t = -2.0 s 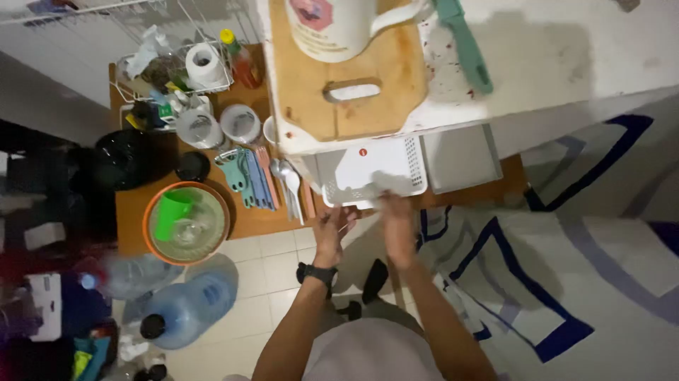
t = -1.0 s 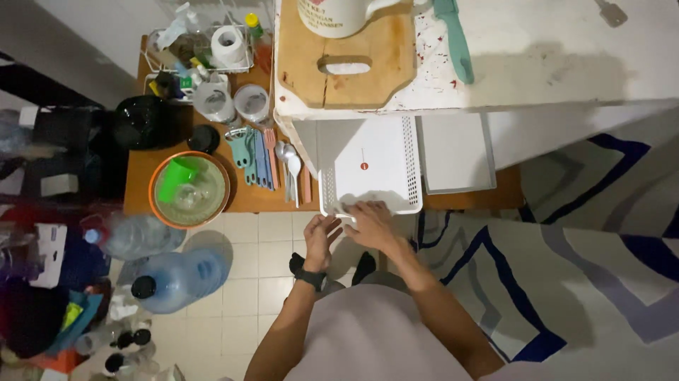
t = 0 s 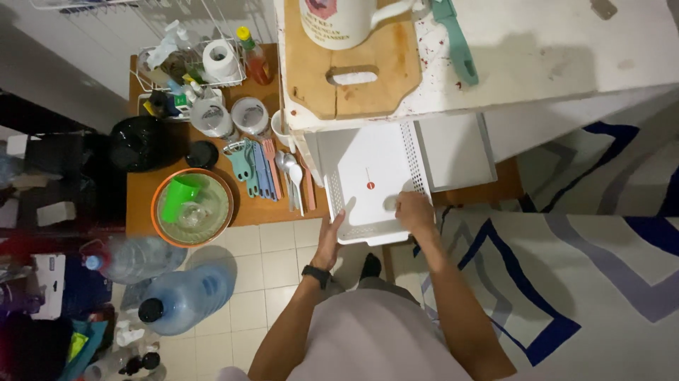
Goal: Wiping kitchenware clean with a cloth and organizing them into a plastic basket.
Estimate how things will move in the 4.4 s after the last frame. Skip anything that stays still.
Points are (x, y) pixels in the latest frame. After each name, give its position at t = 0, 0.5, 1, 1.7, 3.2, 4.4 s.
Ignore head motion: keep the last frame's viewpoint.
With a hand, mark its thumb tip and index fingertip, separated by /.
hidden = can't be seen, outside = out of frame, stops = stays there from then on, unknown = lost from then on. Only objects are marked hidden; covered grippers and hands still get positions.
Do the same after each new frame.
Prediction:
white perforated plastic basket: (373, 178) (375, 194) (374, 194) (384, 216) (376, 201) (379, 205)
small grayish-white cloth: (397, 203) (386, 179) (346, 201) (389, 173) (367, 231) (407, 163)
left hand: (343, 208)/(336, 208) (336, 223)/(332, 225) (333, 203)/(322, 211) (344, 230)/(339, 224) (334, 216)/(334, 213) (335, 224)/(332, 219)
right hand: (398, 211)/(399, 209) (380, 203)/(383, 186) (344, 236)/(340, 220) (380, 191)/(386, 177) (368, 239)/(376, 236) (415, 171)/(415, 158)

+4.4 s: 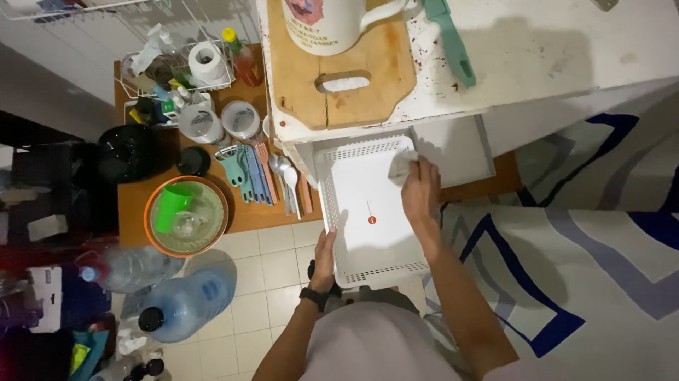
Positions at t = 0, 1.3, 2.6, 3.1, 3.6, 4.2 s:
white perforated plastic basket: (375, 208) (373, 207) (368, 205) (370, 203) (369, 204) (368, 194)
small grayish-white cloth: (402, 166) (324, 182) (357, 272) (358, 273) (349, 265) (362, 241)
left hand: (330, 230)/(328, 224) (314, 228)/(335, 231) (327, 227)/(324, 222) (326, 227)/(333, 224) (326, 223)/(325, 220) (323, 209)/(327, 210)
right hand: (410, 173)/(410, 161) (325, 181)/(321, 173) (360, 283)/(351, 271) (366, 291)/(354, 286) (346, 269)/(344, 265) (361, 254)/(366, 247)

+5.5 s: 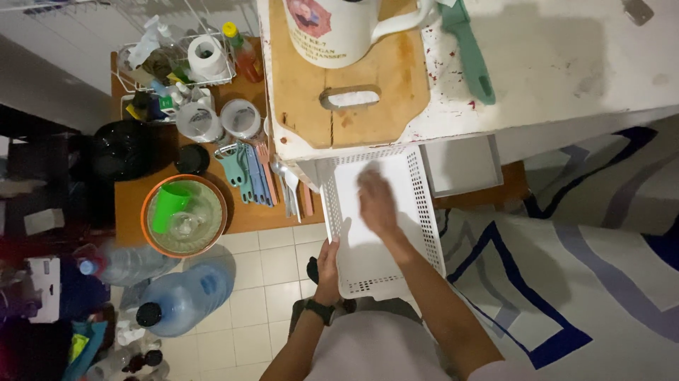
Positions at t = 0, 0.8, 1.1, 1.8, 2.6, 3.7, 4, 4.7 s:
white perforated plastic basket: (379, 219) (376, 199) (377, 196) (377, 184) (368, 180) (367, 175) (368, 174) (358, 184)
small grayish-white cloth: (370, 173) (344, 260) (377, 242) (378, 227) (375, 211) (374, 209) (370, 206) (352, 245)
left hand: (334, 240)/(334, 231) (329, 210)/(333, 218) (329, 203)/(337, 206) (340, 206)/(340, 212) (330, 210)/(332, 214) (327, 221)/(326, 217) (326, 218)/(325, 214) (326, 248)/(321, 237)
right hand: (360, 190)/(357, 180) (340, 257)/(340, 258) (371, 264)/(370, 254) (368, 242)/(372, 230) (378, 233)/(366, 228) (378, 226)/(369, 219) (375, 228)/(366, 222) (356, 253)/(346, 239)

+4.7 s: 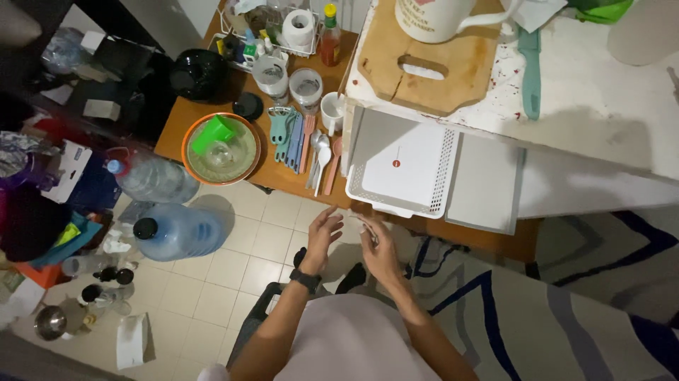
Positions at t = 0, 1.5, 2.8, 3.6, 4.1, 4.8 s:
small grayish-white cloth: (363, 222) (277, 183) (267, 161) (290, 203) (353, 216) (319, 188)
small white mug with reddish lettering: (333, 109) (333, 109) (338, 104) (281, 171) (310, 212) (292, 191)
left hand: (339, 216)/(336, 207) (265, 169)/(265, 181) (264, 149)/(262, 157) (276, 161)/(295, 170) (299, 204)/(312, 201) (307, 196)/(288, 172)
right hand: (364, 231)/(360, 215) (307, 174)/(310, 166) (336, 122)/(336, 129) (302, 197)/(296, 187) (338, 208)/(354, 207) (314, 203)/(319, 217)

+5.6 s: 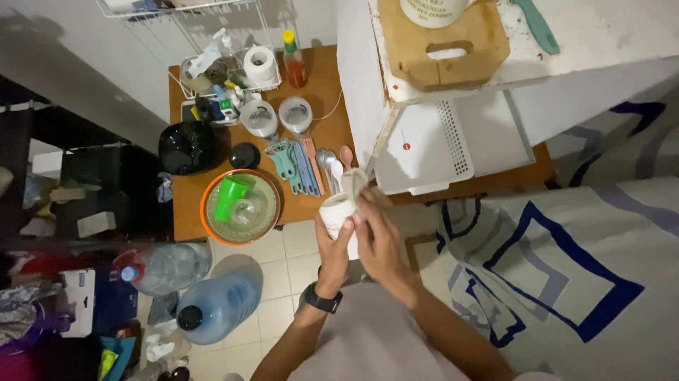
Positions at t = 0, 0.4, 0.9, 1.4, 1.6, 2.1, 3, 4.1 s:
small grayish-white cloth: (358, 185) (371, 184) (364, 181) (375, 187) (375, 183) (386, 208) (361, 213) (353, 207)
small white mug with reddish lettering: (341, 221) (349, 220) (348, 214) (347, 214) (352, 215) (355, 214) (338, 206) (356, 237)
left hand: (356, 219)/(336, 203) (349, 217)/(337, 197) (346, 195)/(338, 196) (357, 203)/(333, 192) (369, 209)/(336, 187) (349, 202)/(348, 192) (342, 190)/(323, 194) (373, 231)/(355, 205)
right hand: (357, 216)/(354, 197) (376, 203)/(369, 190) (376, 210)/(365, 197) (372, 213)/(365, 207) (382, 190)/(377, 198) (390, 179)/(377, 206) (356, 224)/(361, 226) (369, 219)/(354, 215)

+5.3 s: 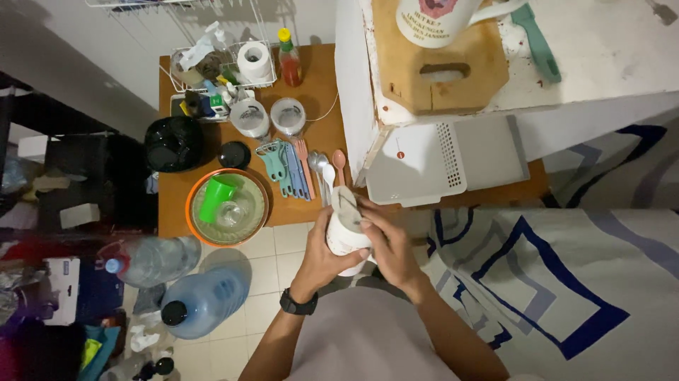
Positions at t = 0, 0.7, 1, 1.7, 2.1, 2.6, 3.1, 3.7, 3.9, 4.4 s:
small grayish-white cloth: (346, 206) (347, 220) (360, 190) (373, 207) (359, 209) (357, 204) (358, 201) (338, 214) (352, 204) (356, 228)
small white mug with reddish lettering: (348, 241) (338, 226) (354, 240) (347, 229) (338, 226) (351, 239) (354, 228) (362, 253) (355, 243) (341, 211)
left hand: (368, 254)/(344, 208) (322, 208)/(338, 209) (335, 218)/(355, 219) (314, 215)/(341, 206) (303, 214)/(328, 204) (336, 219)/(334, 218) (348, 200)/(341, 201) (351, 219)/(355, 220) (331, 210)/(353, 218) (304, 197)/(334, 191)
right hand: (363, 224)/(351, 212) (354, 249)/(347, 237) (374, 215)/(361, 197) (374, 220)/(373, 221) (344, 248)/(367, 208) (357, 238)/(362, 211) (361, 227)/(360, 206) (359, 209)/(342, 215) (370, 201)/(358, 203) (354, 248)/(344, 234)

